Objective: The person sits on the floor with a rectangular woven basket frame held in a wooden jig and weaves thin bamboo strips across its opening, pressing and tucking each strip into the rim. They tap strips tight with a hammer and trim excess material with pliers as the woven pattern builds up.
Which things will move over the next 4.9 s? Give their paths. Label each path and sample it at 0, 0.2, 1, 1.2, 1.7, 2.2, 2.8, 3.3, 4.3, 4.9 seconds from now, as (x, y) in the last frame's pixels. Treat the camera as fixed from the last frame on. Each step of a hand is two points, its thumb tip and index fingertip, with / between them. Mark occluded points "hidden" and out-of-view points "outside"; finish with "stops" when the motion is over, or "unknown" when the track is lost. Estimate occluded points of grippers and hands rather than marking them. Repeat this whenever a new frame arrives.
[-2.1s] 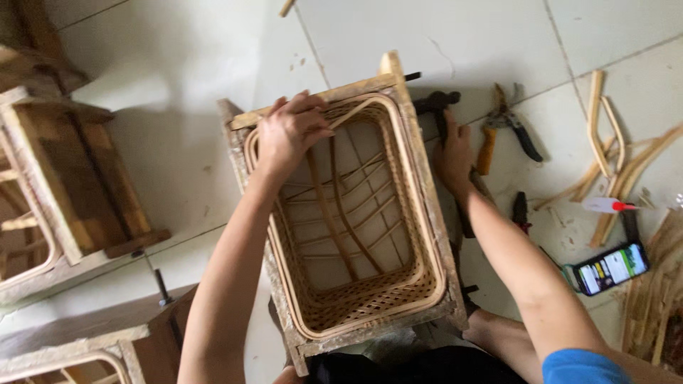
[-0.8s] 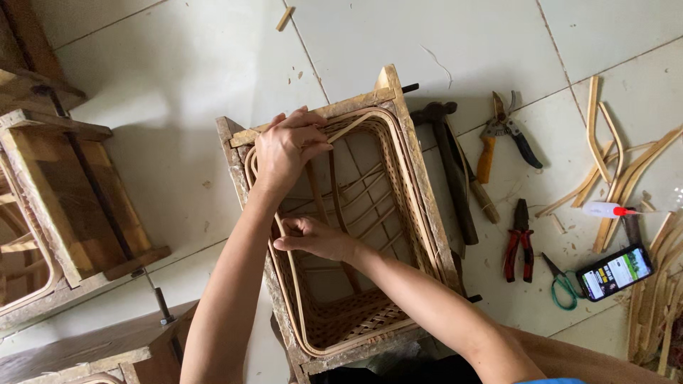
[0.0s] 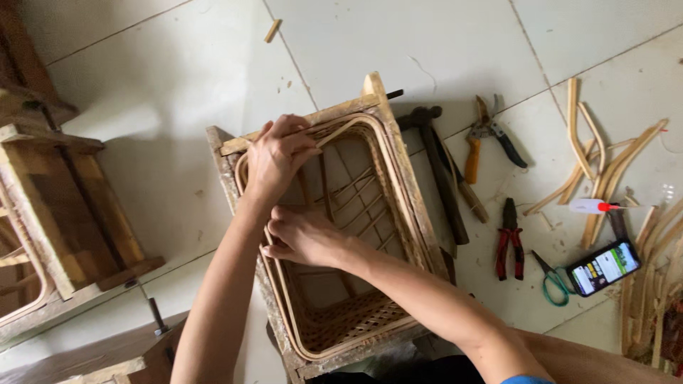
bent bamboo rim hoop: (336, 132) (335, 130) (328, 144) (327, 145) (337, 132) (342, 126) (341, 124) (328, 137) (325, 140) (337, 129)
right hand: (269, 247)/(289, 239) (294, 191)/(301, 188) (334, 140)/(329, 139) (334, 138)/(328, 138) (258, 190)/(256, 166) (240, 159)/(264, 138) (247, 177)/(256, 142) (338, 131)/(328, 130) (340, 132)/(330, 135) (269, 264)/(298, 259)

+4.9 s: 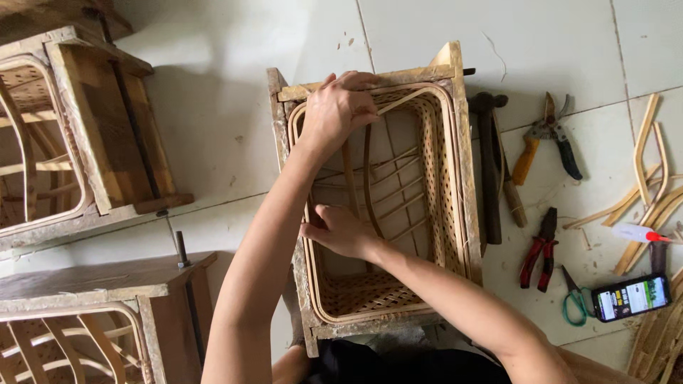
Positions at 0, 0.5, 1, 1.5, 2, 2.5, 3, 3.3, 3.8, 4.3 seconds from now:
left hand: (375, 119)/(369, 114) (376, 117)/(370, 113) (375, 120)/(368, 112) (371, 121)/(365, 114) (368, 125)/(361, 114) (366, 121)/(363, 112) (367, 118)/(363, 108) (365, 113)/(361, 106) (365, 111)/(362, 106) (362, 112)/(353, 110)
right hand: (298, 228)/(326, 229) (302, 244)/(318, 229) (305, 219)/(308, 215) (308, 227)/(312, 221) (455, 190)/(430, 178) (449, 191)/(435, 169) (443, 192)/(430, 171) (442, 193)/(429, 171) (295, 220)/(311, 226) (298, 221)/(291, 205)

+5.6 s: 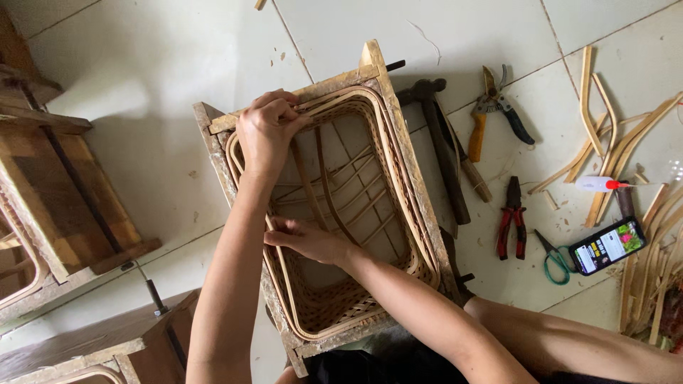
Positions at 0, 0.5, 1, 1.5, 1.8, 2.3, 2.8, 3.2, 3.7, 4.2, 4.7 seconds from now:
curved bamboo strip: hidden hidden hidden hidden hidden hidden hidden (665, 179) (619, 174) outside (427, 190)
bent bamboo rim hoop: (327, 105) (328, 105) (325, 103) (327, 104) (327, 103) (312, 106) (306, 112) (302, 117) (298, 115) (311, 118) (328, 103)
left hand: (301, 115)/(293, 120) (302, 112)/(290, 113) (298, 113)/(290, 107) (304, 113)/(289, 113) (302, 113)/(290, 107) (303, 122)/(299, 99) (278, 115)/(283, 107) (274, 137)/(275, 132) (270, 137)/(270, 132) (286, 124)/(282, 118) (303, 106)/(301, 106)
right hand: (263, 235)/(257, 241) (265, 235)/(257, 227) (270, 221)/(278, 229) (394, 175)/(381, 157) (343, 172)/(334, 149) (314, 105)/(295, 77) (319, 121)/(305, 75) (601, 135)/(600, 129) (584, 214)/(596, 218) outside (369, 38)/(358, 55)

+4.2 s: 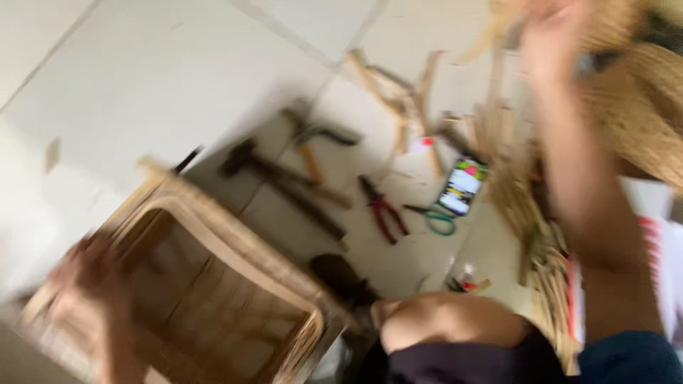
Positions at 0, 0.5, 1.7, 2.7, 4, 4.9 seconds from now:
curved bamboo strip: (502, 21) (191, 247) (253, 242) (230, 252) stops
curved bamboo strip: (420, 107) (420, 107) (420, 107) hidden hidden (172, 292)
bent bamboo rim hoop: (137, 221) (137, 203) (141, 198) (127, 224) (128, 215) (127, 206)
left hand: (111, 241)/(104, 238) (113, 219)/(112, 219) (120, 218)/(115, 215) (102, 271)/(94, 254) (88, 259)/(76, 254) (87, 250)/(77, 244)
right hand: (532, 1)/(523, 14) (72, 158)/(91, 168) (162, 215)/(170, 218) (297, 140)/(290, 130) (123, 77)/(167, 119) (85, 240)/(106, 246)

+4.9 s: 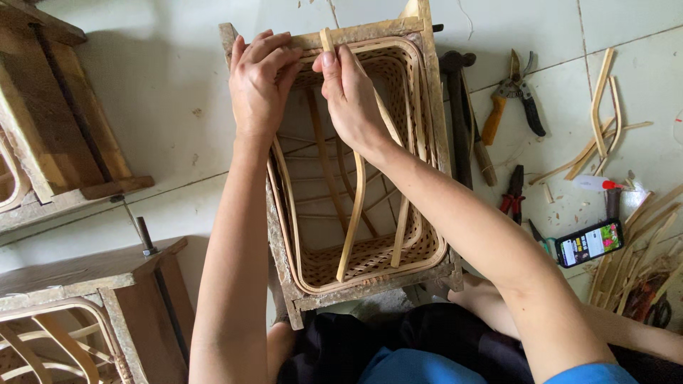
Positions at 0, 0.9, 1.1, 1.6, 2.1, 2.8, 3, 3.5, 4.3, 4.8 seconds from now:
red-handled pliers: (513, 197) (513, 197) (513, 197) (513, 197) (513, 197) (509, 211) (508, 212) (441, 116) (407, 102) (407, 101)
curved bamboo strip: (357, 158) (366, 165) (371, 166) (366, 169) stops
bent bamboo rim hoop: (357, 49) (348, 49) (349, 49) (349, 50) (368, 58) (364, 60) (369, 58) (365, 53) (363, 50) (358, 50)
left hand: (297, 62)/(296, 50) (296, 63)/(298, 52) (297, 62)/(298, 51) (296, 62)/(298, 52) (294, 73)/(296, 64) (327, 63)/(331, 58) (334, 65)/(337, 58) (332, 54)/(335, 52) (322, 72)/(334, 56) (319, 72)/(330, 57)
right hand: (329, 54)/(322, 72) (331, 116)/(332, 85) (340, 119)/(337, 88) (331, 119)/(330, 84) (410, 120)/(401, 94) (487, 220)/(526, 200) (497, 213)/(512, 199) (432, 149)/(429, 146) (395, 119)/(400, 125) (397, 120)/(403, 121)

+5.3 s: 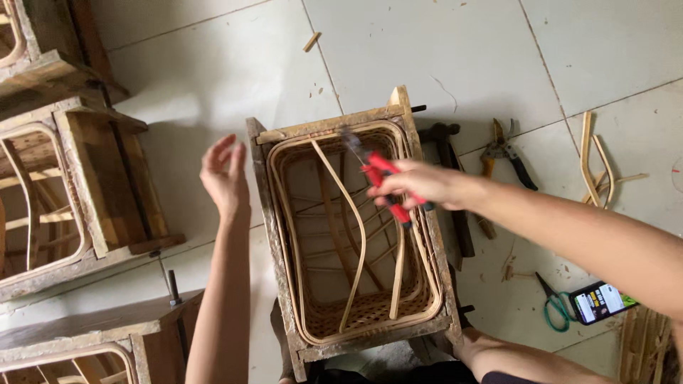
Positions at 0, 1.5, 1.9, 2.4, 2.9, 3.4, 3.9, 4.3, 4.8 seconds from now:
red-handled pliers: (382, 175) (309, 179) (314, 173) (313, 173) (317, 174) (351, 320) (335, 324) (329, 326) (329, 334)
left hand: (245, 147)/(235, 137) (281, 167)/(265, 149) (278, 166)/(268, 152) (276, 161)/(273, 151) (277, 160)/(271, 151) (263, 314)/(307, 294) (309, 319)/(304, 321) (310, 322)/(304, 324) (308, 325)/(302, 325)
right hand: (381, 190)/(377, 177) (316, 187)/(322, 186) (315, 182)/(330, 182) (312, 182)/(321, 191) (316, 186)/(323, 193) (378, 312)/(341, 285) (367, 313)/(340, 284) (367, 313)/(344, 293) (360, 325)/(338, 292)

